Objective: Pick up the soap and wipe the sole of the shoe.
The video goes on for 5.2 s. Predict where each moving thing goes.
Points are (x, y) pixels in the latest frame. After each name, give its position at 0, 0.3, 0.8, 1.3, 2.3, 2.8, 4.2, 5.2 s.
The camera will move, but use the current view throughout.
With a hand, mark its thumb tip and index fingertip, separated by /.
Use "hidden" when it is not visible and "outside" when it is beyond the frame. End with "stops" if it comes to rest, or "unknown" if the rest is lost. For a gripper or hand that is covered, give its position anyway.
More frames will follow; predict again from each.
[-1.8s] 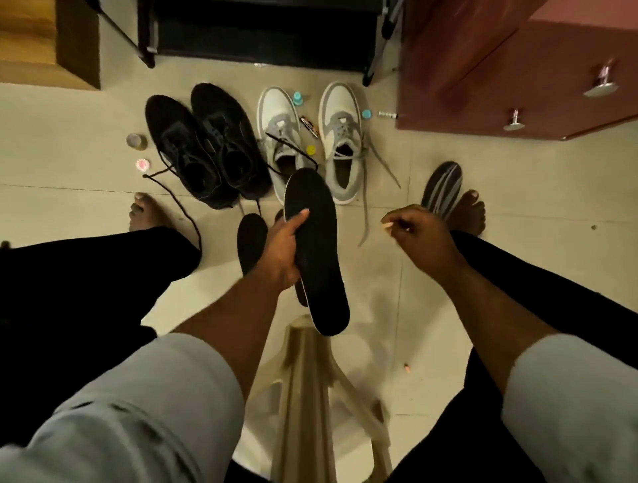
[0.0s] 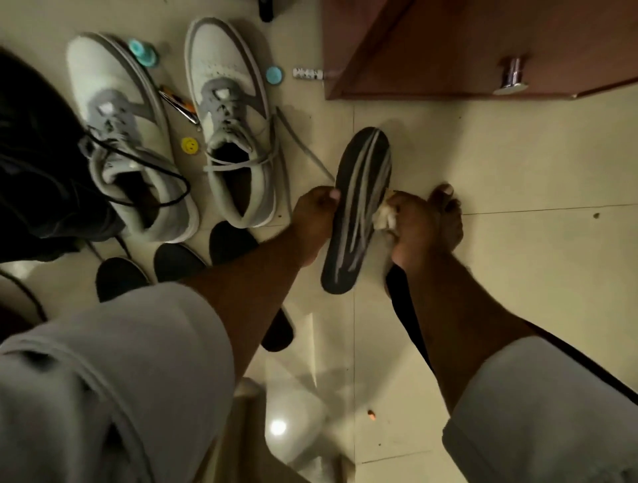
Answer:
dark insole with pale streaks: (357, 210) (235, 409) hidden hidden hidden hidden hidden hidden
small yellowish-white soap piece: (385, 214) (330, 245) hidden hidden hidden hidden hidden hidden
left hand: (337, 195)/(346, 201) (212, 278)/(163, 148) unknown
right hand: (383, 200)/(385, 196) (319, 224)/(312, 210) unknown

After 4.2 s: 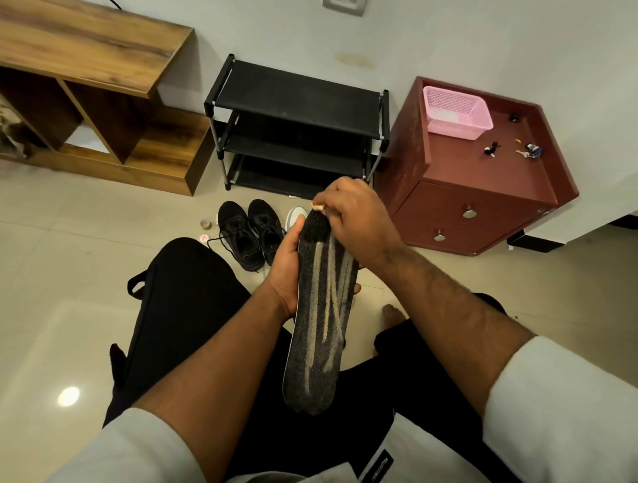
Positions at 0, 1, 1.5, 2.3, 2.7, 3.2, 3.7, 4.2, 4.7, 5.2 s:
dark insole with pale streaks: (321, 311) (325, 302) (324, 301) (322, 295) (326, 287) (331, 285) (335, 288) (340, 286) (339, 286) (334, 291)
small yellowish-white soap piece: (319, 207) (347, 200) (351, 203) (347, 215) (343, 213) (338, 213) (342, 210) (340, 211) (335, 215) (313, 211)
left hand: (302, 218)/(355, 239) (312, 214)/(369, 233) (311, 212)/(368, 234) (304, 209)/(358, 226) (300, 206)/(354, 218) (297, 211)/(341, 219) (294, 215)/(333, 222) (291, 207)/(329, 207) (295, 206)/(322, 202) (291, 209)/(328, 208)
right hand: (329, 204)/(315, 205) (357, 201)/(343, 200) (360, 199)/(347, 199) (355, 214)/(342, 211) (350, 211)/(337, 210) (346, 214)/(335, 210) (341, 209)/(337, 205) (340, 210)/(336, 208) (335, 214)/(330, 212) (316, 210)/(310, 207)

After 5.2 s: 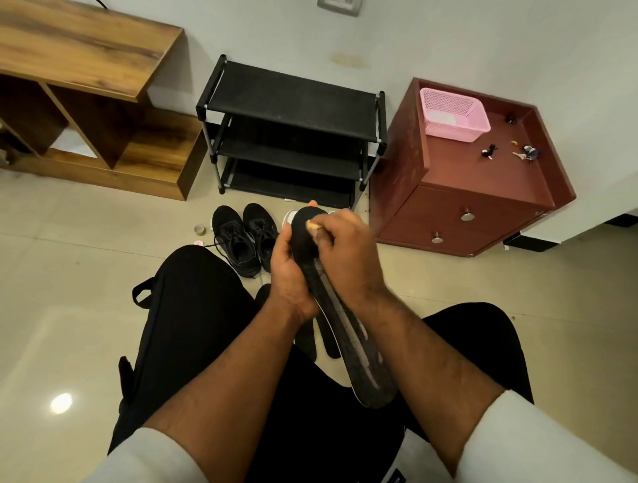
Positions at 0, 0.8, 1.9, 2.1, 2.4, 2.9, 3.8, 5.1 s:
dark insole with pale streaks: (337, 308) (340, 307) (342, 314) (333, 312) (325, 302) (318, 301) (320, 299) (311, 291)
small yellowish-white soap piece: (314, 226) (313, 205) (307, 227) (303, 228) (305, 254) (296, 264) (299, 228) (309, 256)
left hand: (291, 224)/(328, 220) (288, 222)/(337, 225) (297, 231)/(334, 237) (291, 226)/(328, 229) (291, 223)/(329, 232) (291, 229)/(325, 234) (293, 223)/(329, 230) (275, 220)/(318, 224)
right hand: (318, 225)/(311, 222) (320, 205)/(312, 198) (313, 223)/(303, 224) (306, 226)/(295, 225) (312, 249)/(301, 249) (304, 261)/(293, 263) (305, 224)/(296, 228) (318, 255)/(308, 257)

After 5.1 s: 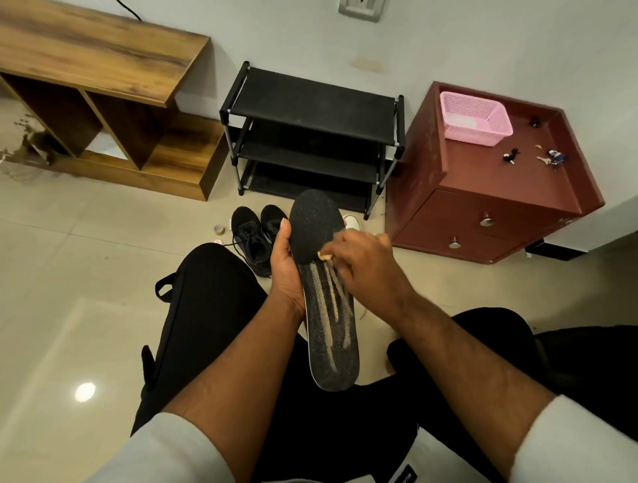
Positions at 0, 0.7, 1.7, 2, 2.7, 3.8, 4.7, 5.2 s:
dark insole with pale streaks: (326, 290) (325, 288) (320, 243) (335, 290) (320, 292) (314, 230) (315, 282) (334, 290)
small yellowish-white soap piece: (325, 256) (339, 262) (297, 261) (335, 225) (303, 250) (299, 257) (308, 256) (325, 197)
left hand: (292, 220)/(335, 225) (289, 222)/(331, 225) (278, 221)/(330, 225) (284, 221)/(339, 222) (281, 221)/(332, 223) (284, 218)/(336, 222) (278, 222)/(331, 224) (287, 218)/(338, 219)
right hand: (333, 255)/(324, 256) (349, 260)/(337, 258) (306, 262)/(294, 256) (342, 229)/(333, 221) (312, 252)/(299, 245) (308, 255)/(296, 254) (312, 256)/(301, 251) (327, 198)/(320, 194)

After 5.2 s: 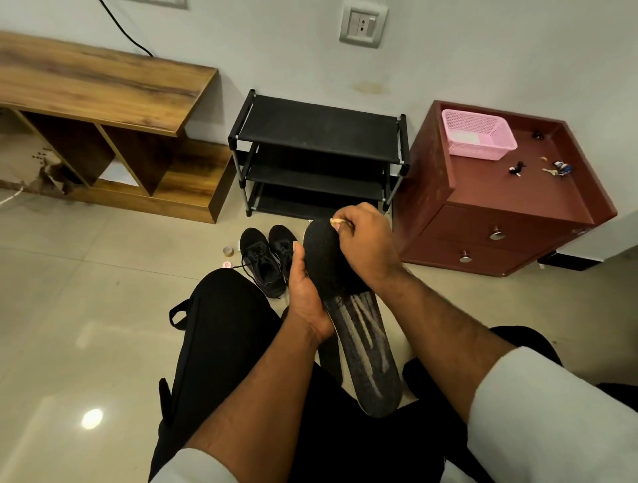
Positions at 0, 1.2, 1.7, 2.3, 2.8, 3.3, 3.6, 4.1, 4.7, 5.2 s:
dark insole with pale streaks: (350, 315) (332, 296) (342, 288) (337, 289) (338, 290) (333, 287) stops
small yellowish-white soap piece: (337, 221) (377, 297) (355, 257) (350, 256) (351, 260) (356, 298) (348, 267) (351, 288) (351, 314) (337, 302)
left hand: (300, 243)/(351, 242) (269, 242)/(323, 231) (303, 242)/(364, 253) (299, 243)/(361, 252) (301, 244)/(362, 254) (293, 247)/(359, 256) (300, 246)/(352, 253) (299, 246)/(362, 256) (301, 244)/(368, 259) (307, 244)/(367, 259)
right hand: (339, 222)/(332, 218) (370, 291)/(368, 284) (361, 258)/(350, 254) (359, 257)/(346, 253) (358, 259)/(346, 256) (361, 297)/(351, 293) (356, 266)/(344, 264) (357, 285)/(346, 284) (358, 315)/(345, 309) (342, 302)/(331, 298)

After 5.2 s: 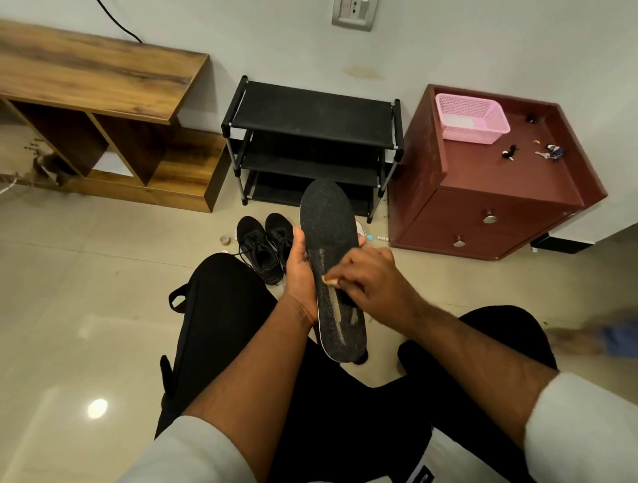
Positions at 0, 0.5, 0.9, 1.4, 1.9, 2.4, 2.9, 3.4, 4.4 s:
dark insole with pale streaks: (327, 267) (334, 272) (325, 261) (325, 261) (320, 263) (328, 266) (327, 253) (338, 243) (315, 237)
small yellowish-white soap piece: (330, 281) (320, 239) (321, 279) (320, 300) (313, 248) (314, 242) (320, 286) (339, 208) (335, 302)
left hand: (301, 226)/(359, 241) (314, 230)/(352, 236) (304, 228)/(355, 238) (291, 225)/(357, 236) (294, 222)/(344, 228) (310, 230)/(346, 233) (304, 224)/(348, 236) (320, 225)/(355, 236) (291, 227)/(342, 234)
right hand: (335, 281)/(324, 278) (325, 238)/(314, 237) (327, 276)/(316, 273) (328, 301)/(314, 297) (319, 246)/(308, 245) (320, 238)/(310, 237) (330, 287)/(314, 283) (349, 208)/(334, 203) (344, 305)/(328, 298)

